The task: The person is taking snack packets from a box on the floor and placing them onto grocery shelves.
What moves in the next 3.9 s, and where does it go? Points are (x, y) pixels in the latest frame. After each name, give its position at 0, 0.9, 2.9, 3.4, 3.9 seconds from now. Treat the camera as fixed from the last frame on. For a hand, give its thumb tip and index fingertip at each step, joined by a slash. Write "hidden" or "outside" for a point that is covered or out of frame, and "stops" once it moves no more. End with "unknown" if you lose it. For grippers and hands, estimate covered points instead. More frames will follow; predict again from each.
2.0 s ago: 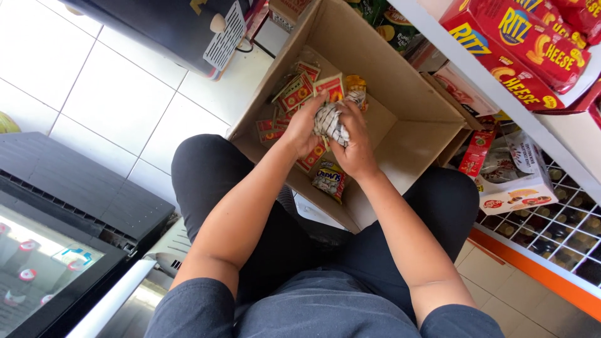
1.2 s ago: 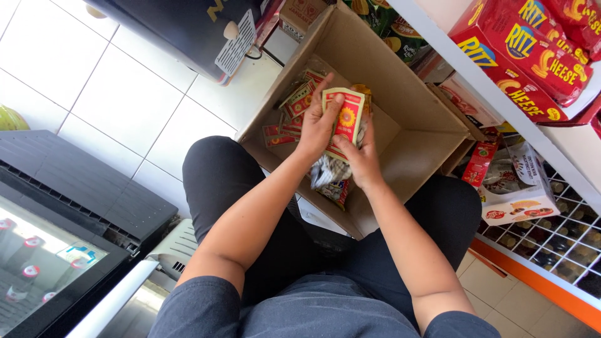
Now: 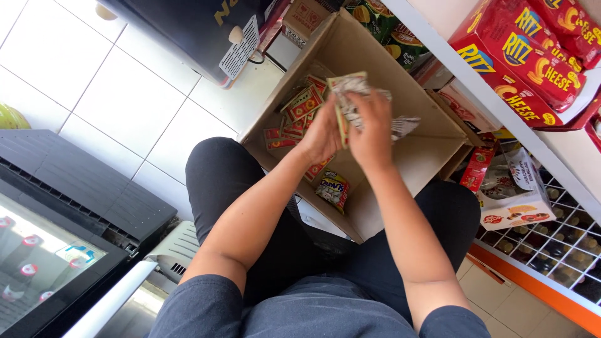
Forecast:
white checkered cloth: (366, 108) (345, 172) (320, 98) (310, 85) (298, 74)
red and yellow sunflower seed packet: (348, 105) (360, 128) hidden hidden hidden
left hand: (332, 97)/(357, 103) (353, 108)/(365, 122) (300, 74)/(317, 69) (288, 65)/(311, 70) (290, 65)/(305, 67)
right hand: (353, 117)/(353, 95) (386, 137)/(386, 117) unknown

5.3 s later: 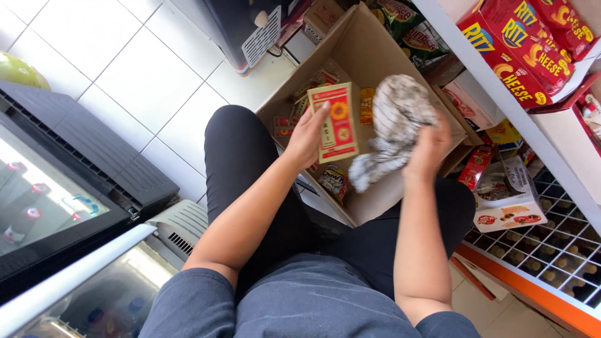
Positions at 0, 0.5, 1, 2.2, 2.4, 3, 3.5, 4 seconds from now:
white checkered cloth: (396, 124) (320, 129) (376, 141) (343, 138) (377, 144) (328, 154) (313, 91) (316, 86)
red and yellow sunflower seed packet: (334, 122) (317, 116) (336, 134) (335, 103) (317, 88) (352, 114) outside hidden
left hand: (325, 104)/(335, 104) (302, 97)/(321, 83) (330, 112)/(343, 114) (320, 102)/(341, 106) (306, 92)/(319, 96) (337, 102)/(350, 107) (285, 67)/(304, 70) (296, 66)/(319, 76)
right hand: (413, 129)/(420, 108) (323, 155)/(320, 130) (388, 141)/(400, 119) (342, 156)/(340, 147) (383, 147)/(382, 137) (361, 119)/(363, 114) outside (301, 96)/(321, 54)

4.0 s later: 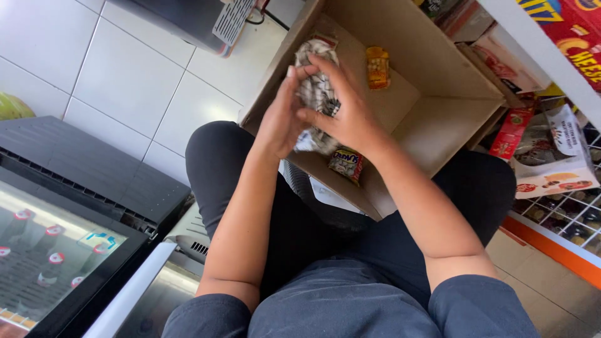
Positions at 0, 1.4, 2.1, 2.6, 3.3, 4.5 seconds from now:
white checkered cloth: (316, 92) (381, 171) (388, 163) (369, 193) (401, 185) (388, 168)
red and yellow sunflower seed packet: hidden (350, 105) (353, 128) (389, 168) (419, 130) outside
left hand: (288, 72)/(317, 72) (348, 96)/(355, 87) (340, 108)/(359, 86) (405, 151)/(415, 132) (391, 153)/(388, 142) outside
right hand: (301, 111)/(316, 58) (361, 140)/(351, 138) (357, 185)/(353, 162) (394, 151)/(392, 127) (413, 146)/(407, 134) (381, 143)/(370, 137)

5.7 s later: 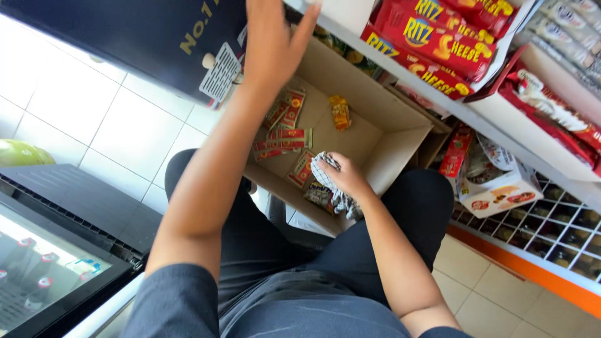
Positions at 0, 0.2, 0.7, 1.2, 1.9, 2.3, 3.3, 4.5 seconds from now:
white checkered cloth: (332, 180) (343, 177) (488, 270) (402, 215) (314, 159) (286, 153) (284, 136) (307, 231)
red and yellow sunflower seed packet: (278, 113) (278, 113) (278, 113) (278, 113) (278, 113) (287, 127) (307, 161) (315, 180)
right hand: (319, 163)/(327, 154) (336, 159)/(344, 153) (489, 245)/(502, 237) (496, 255)/(503, 257) (289, 142)/(298, 125) (281, 125)/(281, 125) (286, 143)/(284, 123) (298, 197)/(301, 168)

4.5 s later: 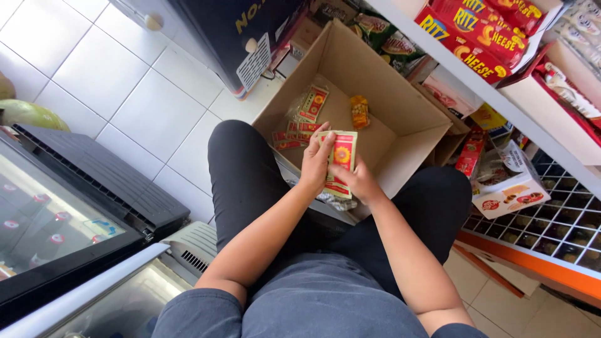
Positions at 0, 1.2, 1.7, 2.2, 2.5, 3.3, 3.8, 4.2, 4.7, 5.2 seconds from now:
white checkered cloth: (336, 199) (358, 164) (357, 155) (369, 160) (364, 184) (361, 156) (358, 130) (338, 108) (368, 188) (315, 153)
red and yellow sunflower seed packet: (339, 163) outside hidden hidden hidden hidden hidden hidden hidden hidden
red and yellow sunflower seed packet: (321, 159) (321, 159) (321, 159) (321, 159) (321, 159) (323, 165) (325, 109) (333, 143) (324, 130) (316, 139)
left hand: (330, 136)/(336, 132) outside unknown
right hand: (333, 164)/(338, 140) (346, 148)/(348, 148) (344, 145)/(347, 142) (359, 138)/(363, 139) (347, 165)/(353, 159) (329, 162)/(331, 158) (347, 110)/(347, 105) (332, 110)/(338, 91) (379, 173)/(372, 160) (310, 161)/(316, 134)

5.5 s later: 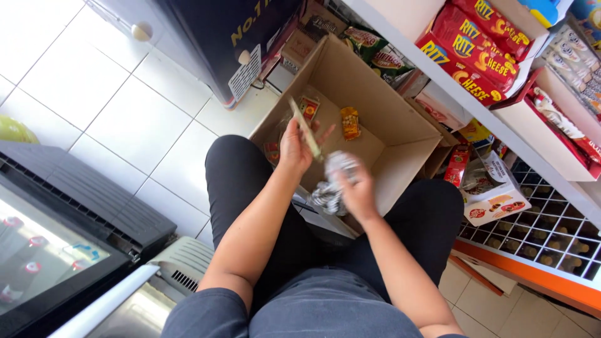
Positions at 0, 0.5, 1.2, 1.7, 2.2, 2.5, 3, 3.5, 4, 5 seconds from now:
white checkered cloth: (335, 180) (349, 132) (314, 119) (316, 118) (316, 118) (315, 118) (316, 117) (316, 117) (316, 117) (320, 113)
red and yellow sunflower seed packet: (305, 129) (339, 127) outside outside outside outside outside outside outside outside
left hand: (295, 115)/(304, 120) (336, 109)/(342, 114) (293, 98)/(308, 96) (295, 98)/(307, 97) (297, 99)/(309, 99) (297, 100)/(309, 100) (297, 99)/(309, 98) (298, 98)/(309, 99) (299, 100)/(309, 100) (303, 95)/(314, 96)
right hand: (339, 170)/(342, 154) (353, 112)/(360, 94) outside outside outside outside outside outside outside outside

